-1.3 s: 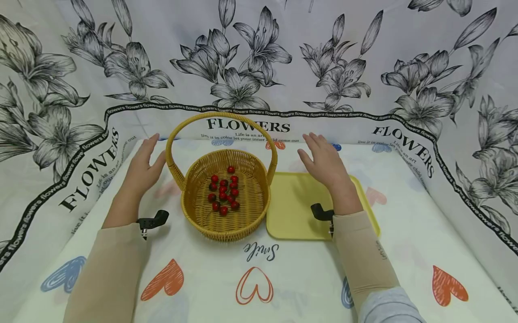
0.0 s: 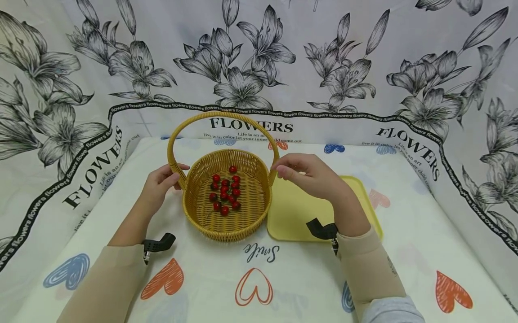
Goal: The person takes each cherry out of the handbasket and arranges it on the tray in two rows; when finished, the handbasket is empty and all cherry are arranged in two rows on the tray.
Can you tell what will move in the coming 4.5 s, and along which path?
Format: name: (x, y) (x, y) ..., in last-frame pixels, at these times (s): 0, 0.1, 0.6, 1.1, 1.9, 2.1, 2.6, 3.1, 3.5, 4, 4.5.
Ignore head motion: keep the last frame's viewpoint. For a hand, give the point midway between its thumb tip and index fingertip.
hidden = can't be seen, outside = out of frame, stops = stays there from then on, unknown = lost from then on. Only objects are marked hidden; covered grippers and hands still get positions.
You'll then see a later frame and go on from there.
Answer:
red cherry: (236, 205) (236, 205) (236, 205) (236, 205) (234, 209) (234, 210) (234, 201) (245, 187) (260, 178) (287, 166) (296, 155)
left hand: (176, 172) (177, 175) (183, 183) stops
right hand: (270, 172) (263, 176) (236, 196) (228, 205) (231, 212) (231, 212) (230, 207) (242, 192) (258, 184) (285, 172) (292, 160)

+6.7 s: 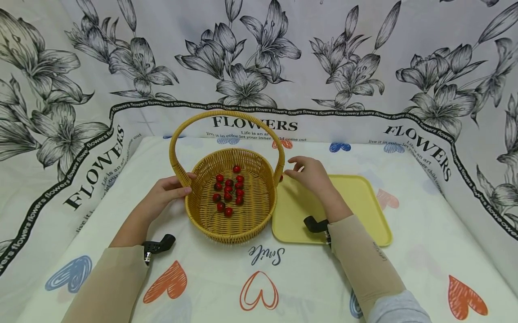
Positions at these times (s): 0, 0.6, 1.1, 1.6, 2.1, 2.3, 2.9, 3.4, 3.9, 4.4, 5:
red cherry: (228, 212) (228, 212) (228, 212) (228, 212) (228, 212) (228, 212) (228, 212) (227, 213) (228, 210) (243, 192) (268, 175)
right hand: (282, 166) (286, 156) (275, 162) (253, 176) (226, 196) (222, 203) (221, 214) (220, 216) (221, 215) (236, 196) (262, 178)

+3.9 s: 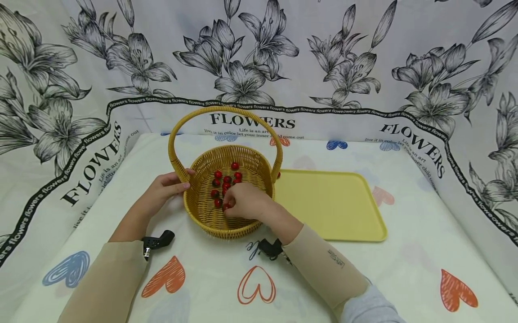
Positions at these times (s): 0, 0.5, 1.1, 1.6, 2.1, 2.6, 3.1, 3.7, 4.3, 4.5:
red cherry: (226, 206) (241, 188) (266, 171) (291, 158) (298, 160) (289, 171) stops
right hand: (219, 211) (234, 192) (260, 174) (286, 160) (293, 160) (284, 173) (282, 175) (284, 174) (285, 169) (287, 162)

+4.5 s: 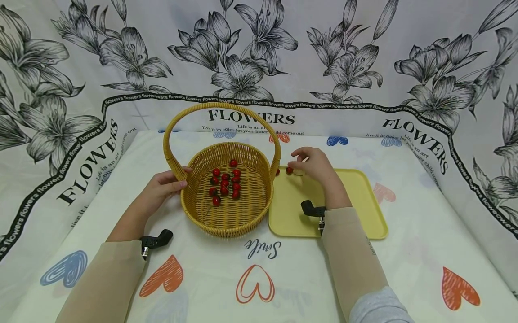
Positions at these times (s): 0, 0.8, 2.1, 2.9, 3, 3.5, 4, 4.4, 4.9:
red cherry: (236, 195) (236, 195) hidden (236, 195) (235, 196) (234, 192) (236, 181) (248, 171) (286, 150)
right hand: (286, 160) (281, 146) (225, 190) (229, 198) (229, 199) (227, 196) (229, 185) (242, 174) (280, 153)

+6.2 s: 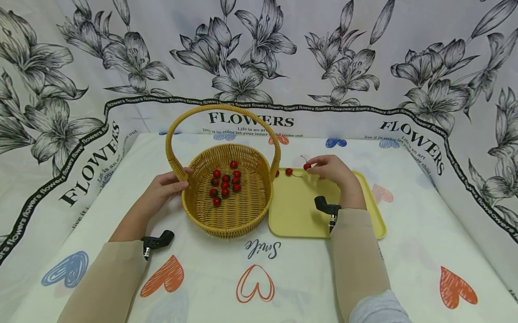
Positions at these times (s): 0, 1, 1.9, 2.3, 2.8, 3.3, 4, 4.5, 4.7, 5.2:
right hand: (301, 168) (301, 175) (301, 165) (299, 153) (292, 146) (259, 164) (225, 185) (225, 188) (228, 188) (227, 194)

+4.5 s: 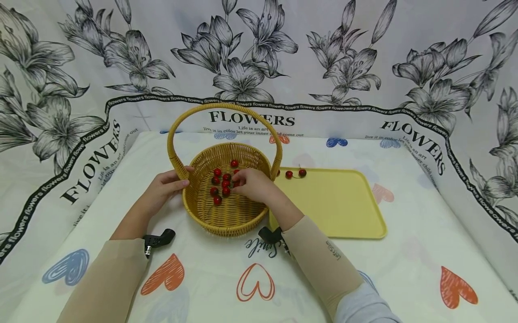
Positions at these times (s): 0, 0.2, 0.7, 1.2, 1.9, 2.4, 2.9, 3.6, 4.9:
red cherry: (238, 187) (238, 187) (237, 189) (236, 192) (226, 184) (240, 173) (269, 158) (323, 138) (315, 171)
right hand: (226, 187) (228, 187) (228, 193) (229, 195) (219, 188) (233, 176) (264, 162) (317, 141) (309, 173)

